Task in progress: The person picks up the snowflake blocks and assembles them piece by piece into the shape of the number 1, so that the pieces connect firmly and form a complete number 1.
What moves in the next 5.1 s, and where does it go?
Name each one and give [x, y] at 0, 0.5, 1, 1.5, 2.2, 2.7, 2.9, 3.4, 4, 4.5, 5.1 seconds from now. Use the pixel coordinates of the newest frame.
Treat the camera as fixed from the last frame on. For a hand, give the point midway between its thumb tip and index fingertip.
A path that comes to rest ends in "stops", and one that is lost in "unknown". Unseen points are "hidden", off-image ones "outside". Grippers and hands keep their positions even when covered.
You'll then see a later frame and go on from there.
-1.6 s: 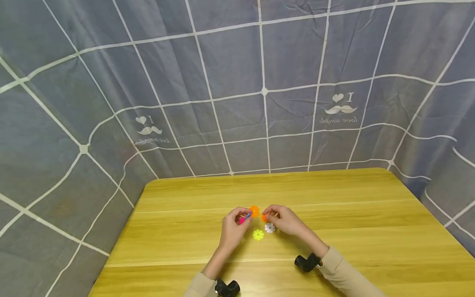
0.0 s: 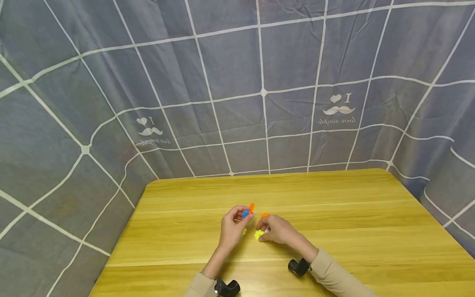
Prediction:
multicolored snowflake block chain: [246, 214] [249, 216] [251, 216] [252, 217] [253, 217] [254, 218] [253, 218] [254, 218] [257, 219] [258, 219] [254, 217]
yellow snowflake block: [259, 234] [260, 236] [265, 235] [272, 216] [269, 203] [267, 205] stops
left hand: [249, 213] [251, 213] [252, 211] [253, 211] [255, 213] [256, 215] [256, 216] [257, 216] stops
right hand: [255, 237] [257, 239] [262, 232] [272, 214] [270, 202] [266, 202] stops

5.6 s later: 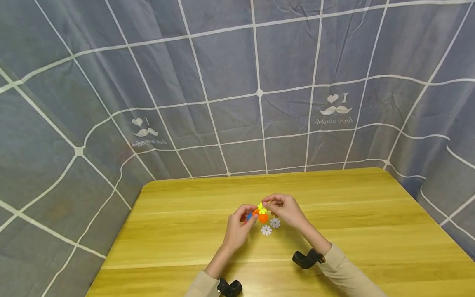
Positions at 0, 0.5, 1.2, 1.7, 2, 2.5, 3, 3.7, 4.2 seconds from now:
yellow snowflake block: [262, 208] [258, 207] [253, 207] [253, 206] [252, 206] [253, 206] [254, 205] stops
white snowflake block: [275, 223] [275, 223] [275, 223] [274, 222] [275, 222] [276, 222] [275, 217] [272, 208] [271, 201]
right hand: [260, 204] [264, 204] [272, 218] [271, 223] [272, 224] [274, 223] [274, 217] [270, 206] [269, 199]

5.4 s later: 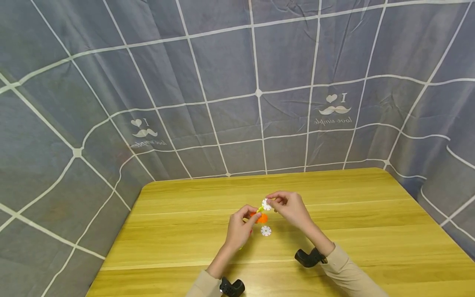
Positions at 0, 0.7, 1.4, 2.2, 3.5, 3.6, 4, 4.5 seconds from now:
multicolored snowflake block chain: [252, 219] [253, 221] [253, 226] [250, 229] [244, 229] stops
yellow snowflake block: [260, 210] [262, 213] [262, 215] [256, 216] [247, 211] [246, 211] stops
white snowflake block: [267, 205] [268, 208] [268, 210] [261, 210] [253, 205] [253, 205] [251, 204] [250, 203]
left hand: [259, 213] [261, 217] [263, 215] [258, 216] [251, 210] stops
right hand: [264, 201] [265, 205] [265, 205] [265, 204] [263, 229] stops

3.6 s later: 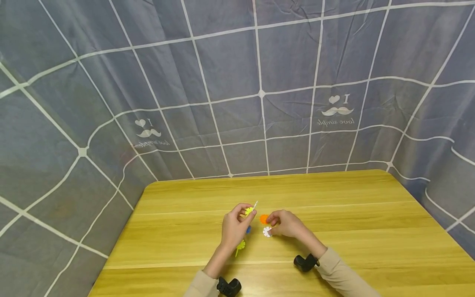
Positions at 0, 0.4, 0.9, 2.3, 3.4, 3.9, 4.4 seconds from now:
white snowflake block: [267, 232] [267, 231] [267, 230] [273, 212] [272, 201] stops
right hand: [265, 230] [265, 231] [265, 233] [270, 212] [271, 199] stops

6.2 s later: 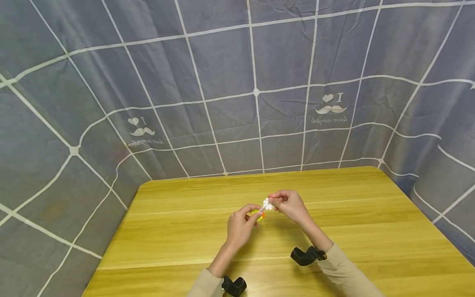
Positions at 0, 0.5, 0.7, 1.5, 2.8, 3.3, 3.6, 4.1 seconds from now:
multicolored snowflake block chain: [255, 219] [254, 214] [254, 213] [252, 214] [238, 211] stops
yellow snowflake block: [257, 215] [255, 210] [255, 210] [254, 211] [238, 210] stops
white snowflake block: [262, 210] [261, 207] [261, 206] [259, 206] [244, 203] stops
white snowflake block: [268, 204] [268, 201] [267, 200] [266, 200] [251, 198] stops
left hand: [261, 212] [261, 208] [261, 207] [263, 206] [247, 203] stops
right hand: [266, 200] [267, 197] [267, 196] [266, 196] [261, 199] [257, 208] [256, 214] [255, 215]

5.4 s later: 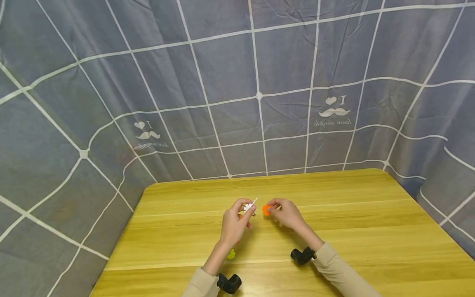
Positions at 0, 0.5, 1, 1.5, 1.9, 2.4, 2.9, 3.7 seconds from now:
multicolored snowflake block chain: [242, 215] [244, 215] [245, 215] [247, 216] [248, 216] [250, 217] stops
white snowflake block: [248, 207] [248, 207] [249, 207] [252, 209] [254, 211] [255, 211] stops
white snowflake block: [255, 201] [254, 201] [256, 202] [258, 203] [260, 205] [261, 206] stops
orange snowflake block: [266, 210] [268, 203] [269, 197] [268, 196] [267, 198] stops
left hand: [253, 205] [253, 205] [255, 205] [257, 207] [258, 208] [259, 209] stops
right hand: [266, 209] [267, 202] [267, 194] [266, 194] [265, 194] [264, 196] [266, 197] [267, 199]

